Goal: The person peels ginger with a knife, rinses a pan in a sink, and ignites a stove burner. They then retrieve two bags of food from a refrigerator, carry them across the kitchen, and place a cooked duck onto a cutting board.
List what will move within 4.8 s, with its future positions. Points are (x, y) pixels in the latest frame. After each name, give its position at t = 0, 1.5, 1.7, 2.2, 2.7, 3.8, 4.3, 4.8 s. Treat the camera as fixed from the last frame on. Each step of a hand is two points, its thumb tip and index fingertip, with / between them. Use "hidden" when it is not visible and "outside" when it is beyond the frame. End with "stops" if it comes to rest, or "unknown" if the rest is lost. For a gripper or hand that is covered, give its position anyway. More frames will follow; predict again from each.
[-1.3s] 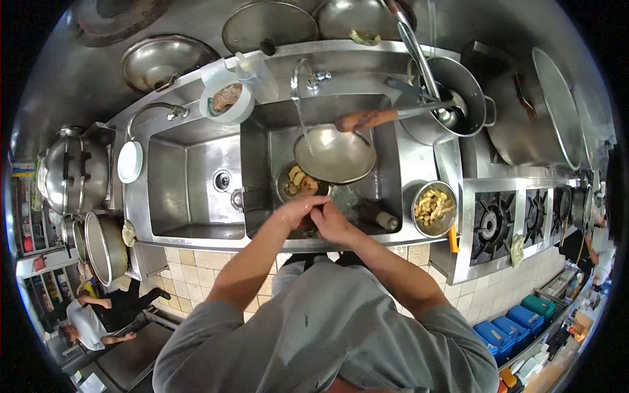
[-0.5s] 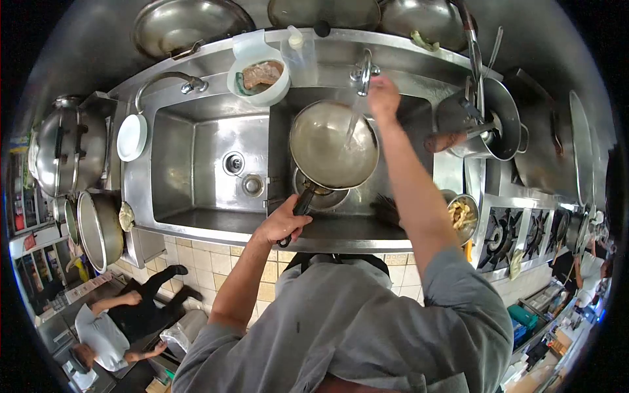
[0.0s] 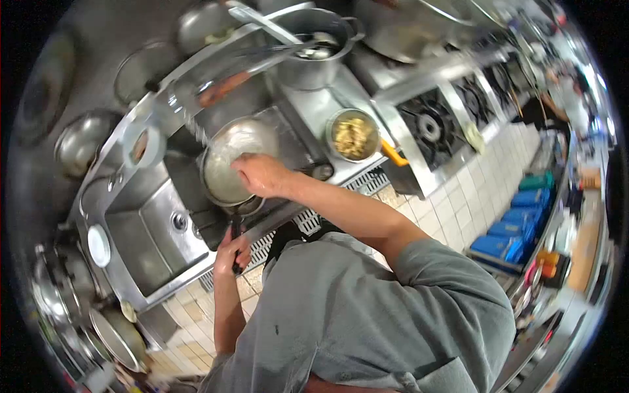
steel frying pan with black handle: (239, 162) (212, 164) (222, 158) (227, 171) (209, 181) (223, 183) (223, 184) (308, 196)
left hand: (243, 235)/(241, 226) (232, 217)/(231, 217) (248, 219)/(244, 217) (256, 228)/(252, 227) (245, 245)/(241, 245) (255, 239)/(252, 237) (263, 245)/(259, 245) (355, 284)/(348, 282)
right hand: (248, 173)/(242, 167) (402, 282)/(400, 278) (411, 280)/(410, 278) (404, 279)/(402, 277) (403, 212)/(401, 209) (406, 272)/(406, 272) (417, 303)/(417, 303) (432, 322)/(428, 328)

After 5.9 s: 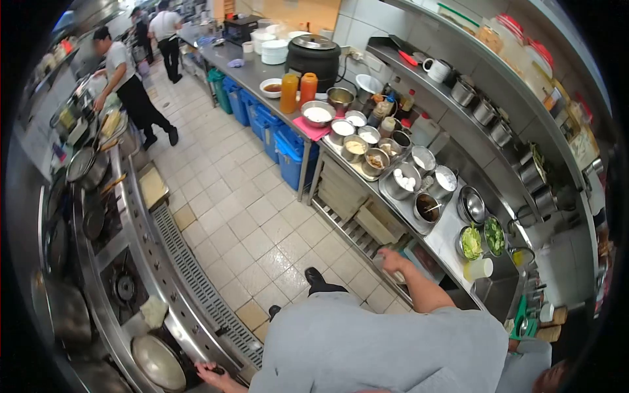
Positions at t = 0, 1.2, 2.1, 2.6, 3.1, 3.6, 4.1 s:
red utility lighter: (408, 58) (402, 56) (184, 288) (170, 336) (169, 339) (175, 340) (132, 289)
left hand: (195, 361)/(199, 361) (174, 313)/(170, 314) (204, 338)/(204, 335) (189, 328)/(191, 331) (245, 332)/(245, 334) (323, 357)/(320, 351) (335, 341)/(340, 338)
right hand: (382, 260)/(381, 255) (370, 44)/(376, 39) (190, 286)/(180, 293) (176, 331)/(172, 340) (172, 339)/(170, 345) (181, 340)/(177, 346) (137, 285)/(132, 295)

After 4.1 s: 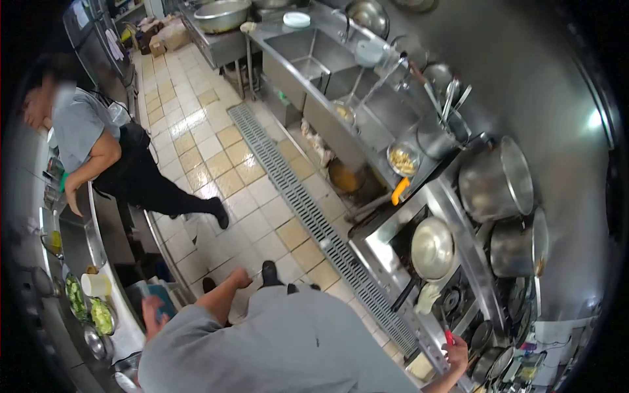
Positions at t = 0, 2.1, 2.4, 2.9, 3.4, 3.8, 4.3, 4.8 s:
left hand: (252, 276)/(246, 274) (251, 195)/(250, 196) (221, 211)/(220, 210) (172, 114)/(173, 118) (162, 189)/(163, 192) (125, 142)/(127, 144) (119, 90)/(119, 92) (113, 86)/(112, 91)
right hand: (443, 342)/(449, 329) outside (255, 254)/(264, 244) (231, 148)/(235, 144) (165, 77)/(167, 76) (177, 79)/(181, 79) (181, 41)/(181, 44) (186, 23)/(188, 26)

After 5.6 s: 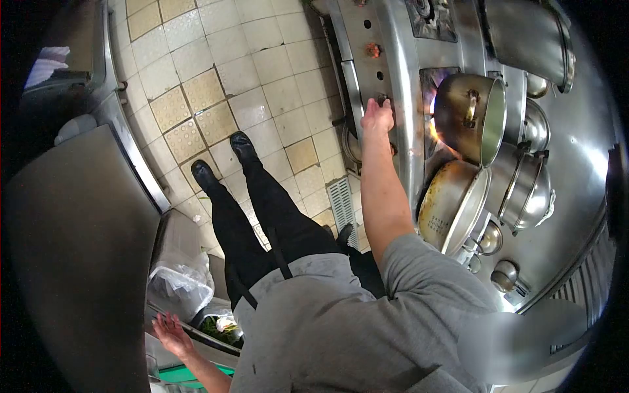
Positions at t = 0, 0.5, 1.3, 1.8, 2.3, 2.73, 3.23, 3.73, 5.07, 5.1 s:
left hand: (153, 321)/(155, 313) (142, 329)/(145, 319) (139, 341)/(136, 337) (142, 344)/(139, 339) (189, 320)/(187, 318) (198, 345)/(163, 331) unknown
right hand: (388, 97)/(382, 99) (389, 98)/(381, 101) (389, 100)/(380, 101) (387, 102)/(377, 102) (262, 103)/(254, 98) unknown

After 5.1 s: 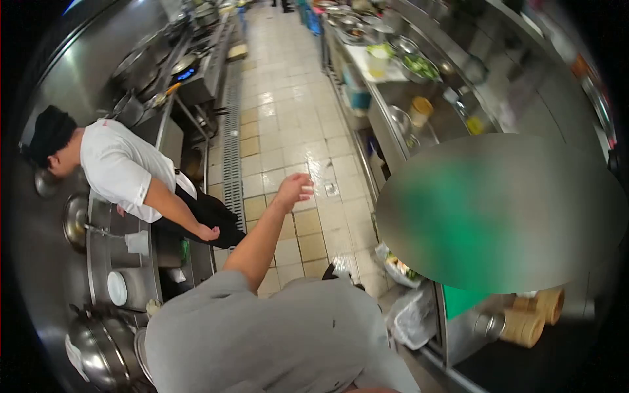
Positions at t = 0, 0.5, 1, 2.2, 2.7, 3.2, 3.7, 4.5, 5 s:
left hand: (308, 174)/(310, 175) (240, 230)/(241, 239) (246, 186)/(245, 193) (113, 147)/(112, 149) (122, 140)/(117, 144) (161, 130)/(156, 133) (227, 87)/(227, 88) (244, 30)/(244, 32) (245, 18)/(244, 20)
right hand: (373, 342)/(373, 341) (371, 183)/(374, 190) (332, 111)/(334, 112) (223, 87)/(223, 89) (236, 87)/(239, 88) (287, 69)/(291, 71) (280, 25)/(285, 28) (295, 13)/(297, 15) (292, 8)/(295, 9)

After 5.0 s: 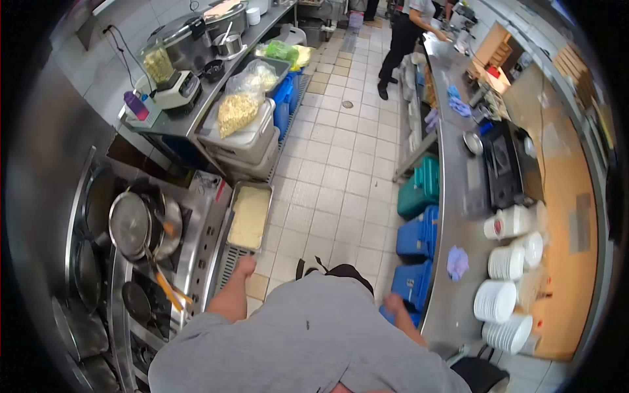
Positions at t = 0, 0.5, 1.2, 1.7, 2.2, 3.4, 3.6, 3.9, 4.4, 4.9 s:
left hand: (252, 262)/(251, 265) (292, 104)/(286, 111) (318, 21)/(316, 23) (310, 24)/(308, 26) (351, 2)/(350, 3) outside outside outside outside outside
right hand: (384, 295)/(387, 298) (399, 173)/(403, 177) (383, 109)/(381, 109) (372, 16)/(372, 19) (382, 30)/(382, 32) (402, 10)/(401, 11) (415, 13)/(415, 14) (420, 9)/(420, 10) (419, 29)/(418, 29) (419, 12)/(418, 13)

